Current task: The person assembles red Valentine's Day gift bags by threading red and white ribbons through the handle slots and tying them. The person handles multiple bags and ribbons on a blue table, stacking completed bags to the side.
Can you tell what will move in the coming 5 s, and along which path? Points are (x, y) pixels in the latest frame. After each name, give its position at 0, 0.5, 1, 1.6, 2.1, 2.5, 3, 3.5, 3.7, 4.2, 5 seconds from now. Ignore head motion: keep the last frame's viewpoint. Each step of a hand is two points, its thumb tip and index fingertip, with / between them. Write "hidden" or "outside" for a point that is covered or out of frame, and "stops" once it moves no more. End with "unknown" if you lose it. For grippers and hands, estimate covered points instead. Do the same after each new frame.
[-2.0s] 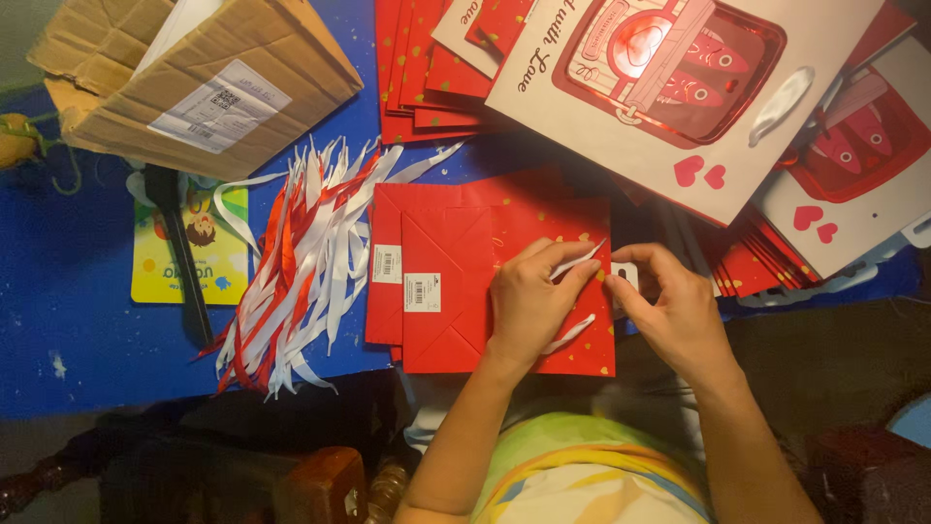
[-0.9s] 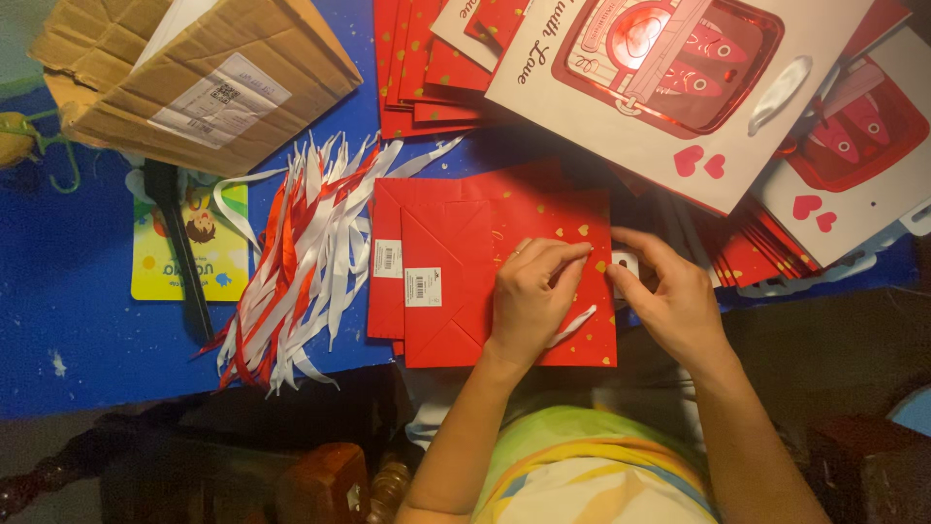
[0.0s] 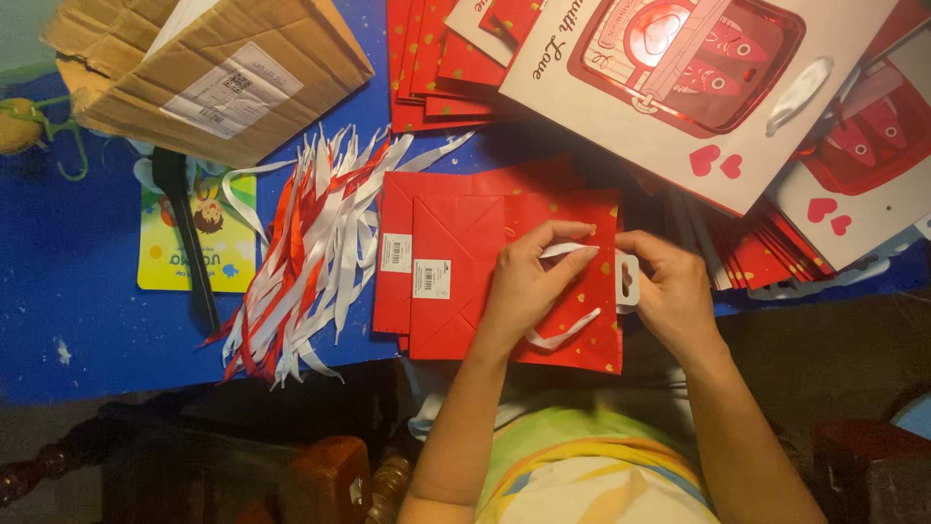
red gift bag with gold hearts: (516, 279) (519, 282) (520, 283) (523, 281) (524, 280) (525, 280) (525, 279) (524, 280) (522, 279) (517, 276) (506, 253)
white satin ribbon: (538, 338) (523, 317) (525, 310) (553, 276) (554, 290) (566, 275) (675, 231) (710, 229) (717, 231) (598, 272) (555, 265)
left hand: (589, 254)/(587, 237) (547, 227)/(561, 215) (551, 231)/(562, 214) (545, 230)/(558, 212) (568, 235)/(580, 218) (567, 241)/(577, 219) (574, 248)/(583, 225) (594, 258)/(583, 222) (638, 320)/(606, 221) (583, 296)/(580, 239) (567, 311)/(570, 261)
right hand: (613, 260)/(608, 244) (619, 259)/(617, 245) (632, 253)/(626, 244) (709, 230)/(702, 207) (718, 231)/(709, 210) (755, 248)/(744, 242) (824, 258)/(819, 244) (867, 265)/(845, 247) (866, 271)/(843, 250) (632, 267)/(632, 230) (577, 315)/(563, 293)

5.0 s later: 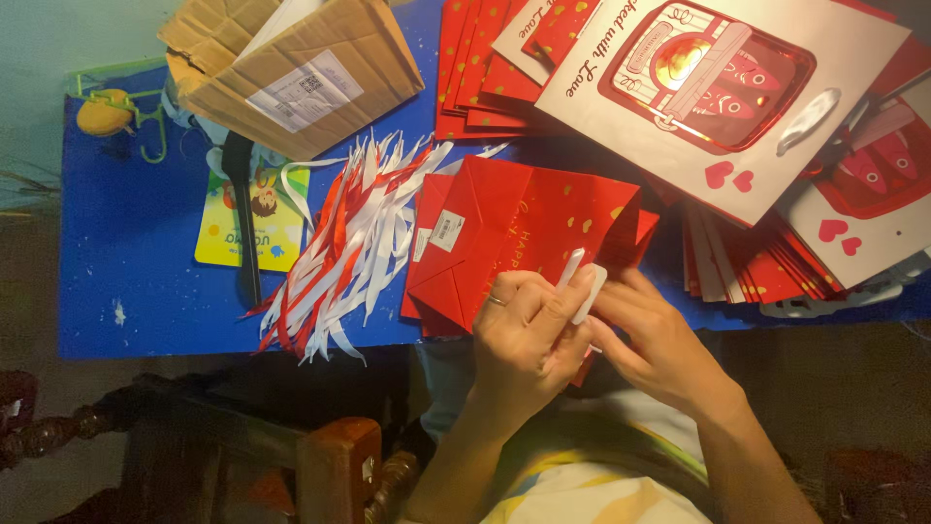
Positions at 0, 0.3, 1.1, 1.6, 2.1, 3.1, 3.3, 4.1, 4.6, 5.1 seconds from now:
red gift bag with gold hearts: (527, 255) (511, 248) (528, 290) (559, 257) (563, 235) (555, 236) stops
white satin ribbon: (572, 268) (539, 262) (606, 299) hidden hidden hidden hidden hidden hidden hidden
white satin ribbon: hidden hidden hidden hidden (416, 185) (615, 277) (615, 279) (654, 318) (670, 334) (722, 335)
left hand: (580, 314)/(586, 263) (548, 310)/(556, 265) (591, 310)/(582, 289) (457, 281)/(451, 275) (415, 201)/(403, 189) (623, 325)/(624, 313) (622, 326)/(621, 317) (626, 353)/(627, 336) (617, 391)/(638, 366) (620, 362)/(624, 352)
right hand: (590, 324)/(578, 301) (656, 289)/(659, 248) (635, 289)/(624, 259) (690, 316)/(668, 288) (676, 283)/(650, 278) (662, 298)/(649, 275) (642, 308)/(638, 269) (694, 294)/(683, 270) (754, 278)/(723, 260) (796, 276)/(773, 274)

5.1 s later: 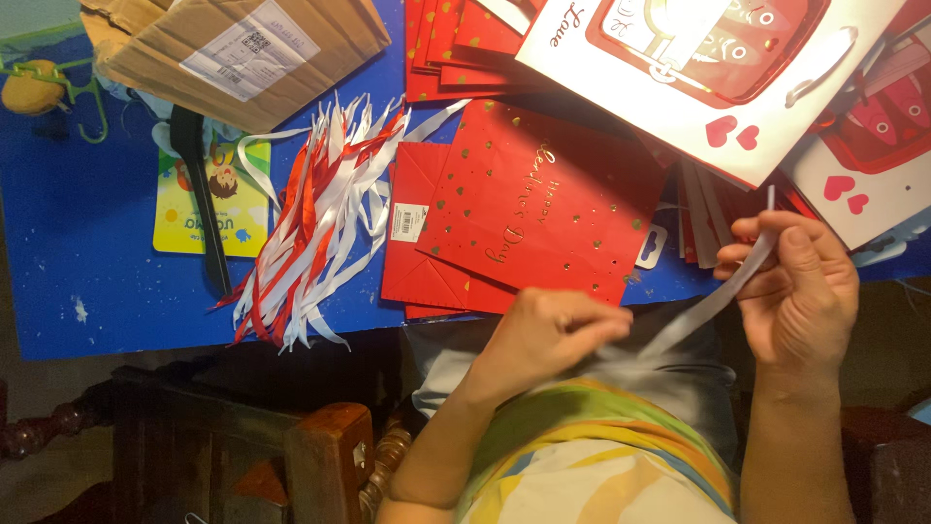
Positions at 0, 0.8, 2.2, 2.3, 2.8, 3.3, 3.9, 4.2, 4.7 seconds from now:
white satin ribbon: (716, 298) (617, 248) hidden hidden (555, 231) (560, 222) (572, 216) (556, 209) (546, 225)
left hand: (614, 332)/(618, 321) (586, 256)/(580, 251) (594, 257)/(598, 245) (592, 255)/(594, 248) (506, 213)/(517, 208) (535, 213)/(553, 202) (541, 190)/(552, 196) (520, 172)/(530, 179) (520, 176)/(528, 184)
right hand: (793, 235)/(769, 233) (639, 258)/(629, 242) (613, 259)/(612, 250) (611, 259)/(613, 252) (611, 258)/(614, 253) (615, 257)/(606, 235) (612, 260)/(606, 244) (616, 271)/(614, 261) (615, 281)/(610, 266)

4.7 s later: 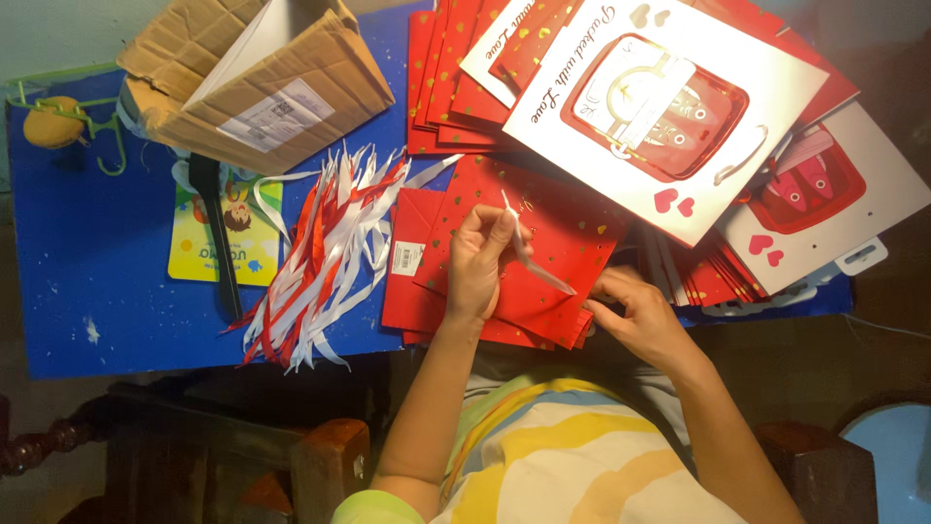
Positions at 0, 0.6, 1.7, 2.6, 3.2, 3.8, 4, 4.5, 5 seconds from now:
red gift bag with gold hearts: (521, 250) (525, 251) (529, 251) (524, 252) (518, 270) (522, 274) (521, 277) (517, 281) (514, 291)
white satin ribbon: (527, 259) (513, 285) (500, 284) (478, 287) (504, 318) (556, 315) (555, 317) (553, 321) (550, 329)
left hand: (504, 216)/(511, 222) (494, 224)/(500, 230) (424, 231)/(428, 230) (352, 246)/(363, 249) (425, 314)/(438, 293) (579, 262)/(583, 252) (581, 265)/(585, 257) (575, 267)/(576, 262) (575, 279)/(574, 273)
right hand: (587, 308)/(583, 294) (595, 298)/(590, 286) (596, 300)/(598, 290) (591, 285)/(598, 264) (596, 284)/(591, 264) (599, 284)/(602, 243) (600, 289)/(603, 244) (597, 295)/(602, 253) (600, 284)/(593, 267)

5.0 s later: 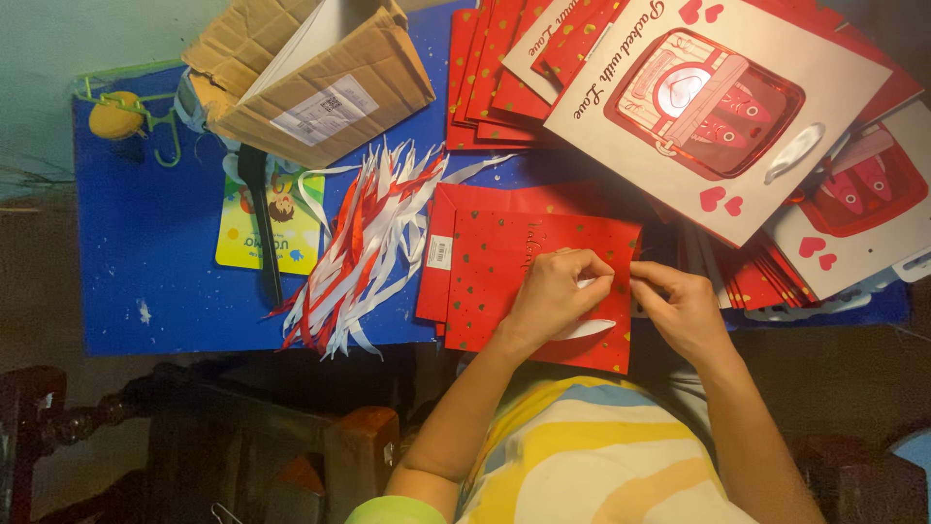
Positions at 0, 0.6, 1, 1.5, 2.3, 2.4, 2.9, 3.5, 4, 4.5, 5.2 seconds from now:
white satin ribbon: (579, 329) (541, 346) (540, 345) (553, 341) (583, 302) (582, 302) (645, 277) (688, 273) (702, 273) (721, 277) hidden
left hand: (607, 279)/(605, 273) (582, 272)/(590, 258) (570, 285)/(585, 272) (579, 291)/(585, 274) (583, 289)/(589, 274) (581, 286)/(588, 274) (584, 297)/(593, 274) (594, 322)/(600, 283) (591, 344)/(605, 289) (614, 330)/(591, 292) (603, 328)/(604, 287)
right hand: (632, 286)/(625, 268) (630, 285)/(626, 274) (638, 279)/(634, 275) (673, 264)/(662, 261) (754, 256)/(738, 254) (761, 256)/(745, 256) (803, 260)/(790, 268) (845, 269)/(827, 268) (881, 280)/(859, 273) (916, 290)/(871, 276) (618, 312)/(601, 301)

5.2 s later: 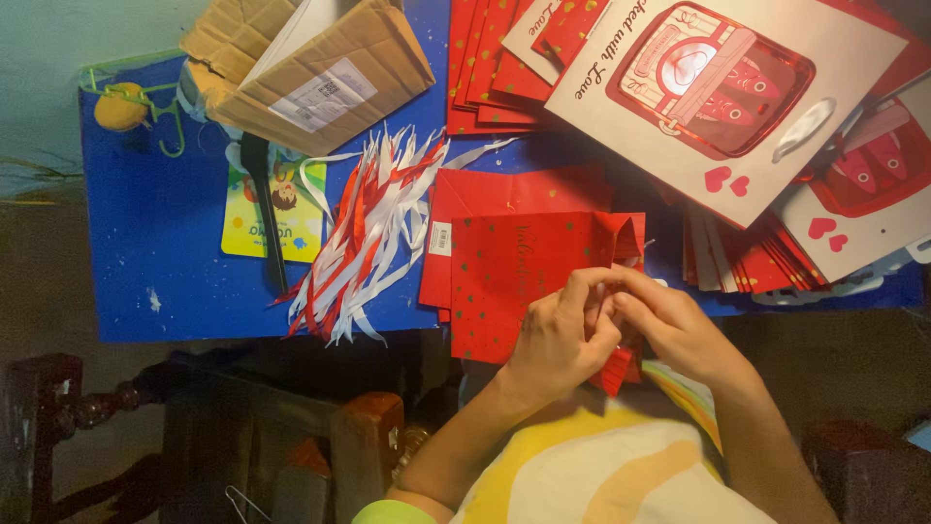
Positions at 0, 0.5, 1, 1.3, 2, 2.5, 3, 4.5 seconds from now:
red gift bag with gold hearts: (541, 293) (567, 313) (556, 275) (544, 266) (748, 122) (749, 77) (751, 92) (751, 92)
white satin ribbon: hidden hidden hidden (561, 347) (873, 152) (853, 144) stops
white satin ribbon: hidden hidden hidden hidden hidden hidden (440, 196) (667, 305)
left hand: (605, 313)/(606, 272) (614, 362)/(638, 321) (577, 308)/(592, 265) (547, 293)/(554, 258) (573, 260)/(572, 236) (430, 202)/(423, 187) (446, 214)/(448, 208) (597, 298)/(588, 264)
right hand: (622, 298)/(605, 287) (581, 339)/(573, 335) (634, 318)/(617, 271) (743, 291)/(726, 218) (831, 193)/(864, 143) (775, 211)/(813, 178) (651, 243)/(642, 230) (754, 253)/(743, 252)

